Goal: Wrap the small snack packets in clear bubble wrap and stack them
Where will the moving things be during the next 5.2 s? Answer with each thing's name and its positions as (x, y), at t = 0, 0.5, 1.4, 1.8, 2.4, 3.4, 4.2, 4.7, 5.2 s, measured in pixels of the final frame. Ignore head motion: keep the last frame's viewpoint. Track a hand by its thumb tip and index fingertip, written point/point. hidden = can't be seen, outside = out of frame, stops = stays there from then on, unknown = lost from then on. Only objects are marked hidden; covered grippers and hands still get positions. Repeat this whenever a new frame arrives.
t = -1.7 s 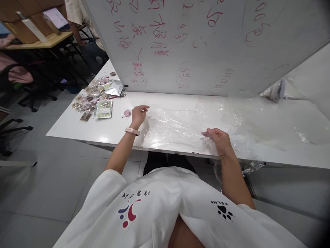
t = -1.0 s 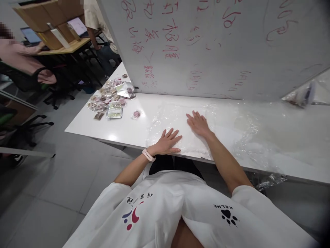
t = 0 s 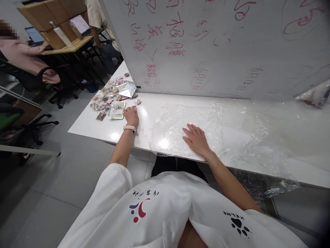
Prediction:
clear bubble wrap sheet: (185, 130) (185, 130) (187, 126) (186, 122) (186, 128) (188, 125) (194, 129) (186, 123) (180, 131)
small pink snack packets: (130, 108) (180, 128) (184, 136) (184, 136) (186, 134) (190, 129) hidden hidden (183, 136)
left hand: (135, 111)/(136, 107) (174, 124)/(180, 119) (166, 131)/(164, 136) (170, 123)/(174, 121) (181, 128)/(178, 127) (183, 136)/(180, 131) (186, 130)/(194, 122) (188, 134)/(191, 131) (179, 139)/(179, 126)
right hand: (184, 136)/(182, 129) (188, 132)/(184, 126) (211, 133)/(210, 137) unknown

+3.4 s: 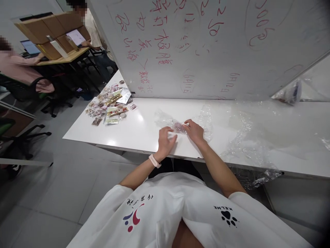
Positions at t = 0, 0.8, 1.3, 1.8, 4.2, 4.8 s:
clear bubble wrap sheet: (180, 127) (186, 130) (178, 125) (173, 133) (279, 94) (286, 102)
small pink snack packets: (179, 127) hidden hidden (172, 134) hidden hidden
left hand: (175, 136)/(172, 132) (179, 132)/(186, 123) (181, 135)/(184, 132) (173, 140)/(172, 127) (170, 140)/(168, 132) (172, 141)/(170, 136)
right hand: (185, 126)/(184, 124) (200, 135)/(195, 132) (181, 130)/(176, 123) (175, 140)/(172, 129) (277, 90)/(282, 87) (277, 107)/(272, 100)

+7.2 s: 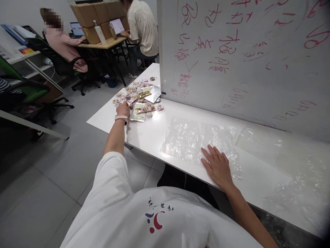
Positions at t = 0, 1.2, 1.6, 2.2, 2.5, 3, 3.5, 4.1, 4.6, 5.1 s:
clear bubble wrap sheet: (201, 145) (201, 145) (201, 145) (203, 154) (204, 154) (217, 154) (213, 155) (207, 153) (211, 152) (201, 150)
small brown snack packet: (125, 105) (197, 142) hidden hidden hidden (212, 157) (206, 155) hidden hidden hidden
left hand: (129, 107)/(129, 106) (199, 142)/(201, 139) (216, 185)/(220, 163) (203, 177)/(218, 169) (207, 169)/(216, 166) (216, 155)/(205, 153) (208, 151)/(201, 150) (218, 172)/(222, 156) (217, 170)/(222, 160) (215, 170)/(218, 159)
right hand: (204, 160)/(202, 150) (204, 160)/(202, 149) (218, 174)/(212, 165) (220, 179)/(217, 164) (213, 184)/(214, 163) (252, 162)/(252, 166) (205, 164)/(206, 149) (231, 166)/(227, 157) (267, 173)/(260, 180) (224, 167)/(220, 155)

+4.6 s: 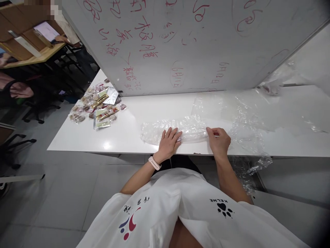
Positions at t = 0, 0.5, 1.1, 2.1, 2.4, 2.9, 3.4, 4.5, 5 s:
clear bubble wrap sheet: (175, 130) (167, 132) (158, 135) (173, 131) (173, 132) (171, 135) (170, 125) (291, 79) (270, 78)
left hand: (180, 142)/(182, 133) (179, 143)/(180, 133) (156, 152)/(152, 145) (178, 141)/(181, 135) (177, 140)/(179, 134) (174, 144)/(172, 132) (166, 121)/(160, 118) (158, 135)/(156, 131) (158, 135)/(155, 131)
right hand: (210, 129)/(210, 135) (182, 138)/(179, 129) (174, 143)/(168, 135) (175, 146)/(173, 149) (183, 145)/(179, 143) (176, 136)/(171, 128) (172, 122)/(170, 118) (292, 88)/(304, 78) (266, 80)/(283, 67)

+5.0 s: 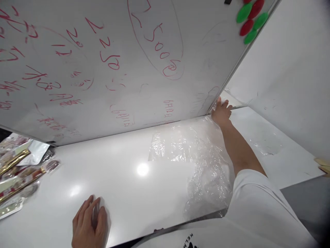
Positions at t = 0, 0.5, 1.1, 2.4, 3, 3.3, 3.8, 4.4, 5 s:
clear bubble wrap sheet: (216, 108) (212, 109) (212, 116) stops
clear bubble wrap sheet: (209, 183) (209, 183) (209, 177) (135, 224) (134, 196) (135, 193) stops
small reddish snack packets: (51, 165) (51, 165) (51, 165) (51, 165) (51, 165) (51, 165) (51, 165) (68, 155) (92, 182)
left hand: (103, 208)/(100, 198) (103, 208)/(100, 198) (102, 209)/(103, 200) (118, 224)/(133, 201) (81, 171)/(89, 164) (44, 189)/(40, 183) (47, 161)/(49, 155) (84, 148)/(70, 147) (84, 183)/(99, 172)
right hand: (213, 109)/(221, 98) (205, 108)/(215, 100) (217, 129)/(214, 133) unknown

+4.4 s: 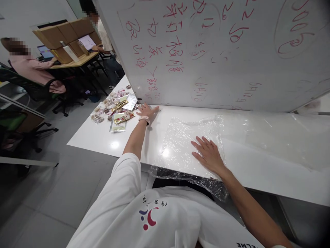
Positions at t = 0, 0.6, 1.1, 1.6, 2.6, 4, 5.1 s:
clear bubble wrap sheet: (191, 152) (191, 152) (191, 152) (193, 149) (193, 140) (186, 147) (195, 149)
small reddish snack packets: (147, 109) (174, 127) (194, 154) (194, 154) (197, 154) hidden hidden
left hand: (158, 108)/(147, 104) (168, 126)/(176, 124) (176, 168)/(175, 152) (166, 165)/(162, 170) (192, 162)/(196, 150) (189, 170)/(188, 159) (197, 157)/(194, 154)
right hand: (194, 153)/(191, 142) (195, 151)/(194, 139) (235, 161)/(229, 156) (224, 180)/(217, 185) (202, 158)/(195, 151) (182, 168)/(182, 160) (199, 160)/(198, 154)

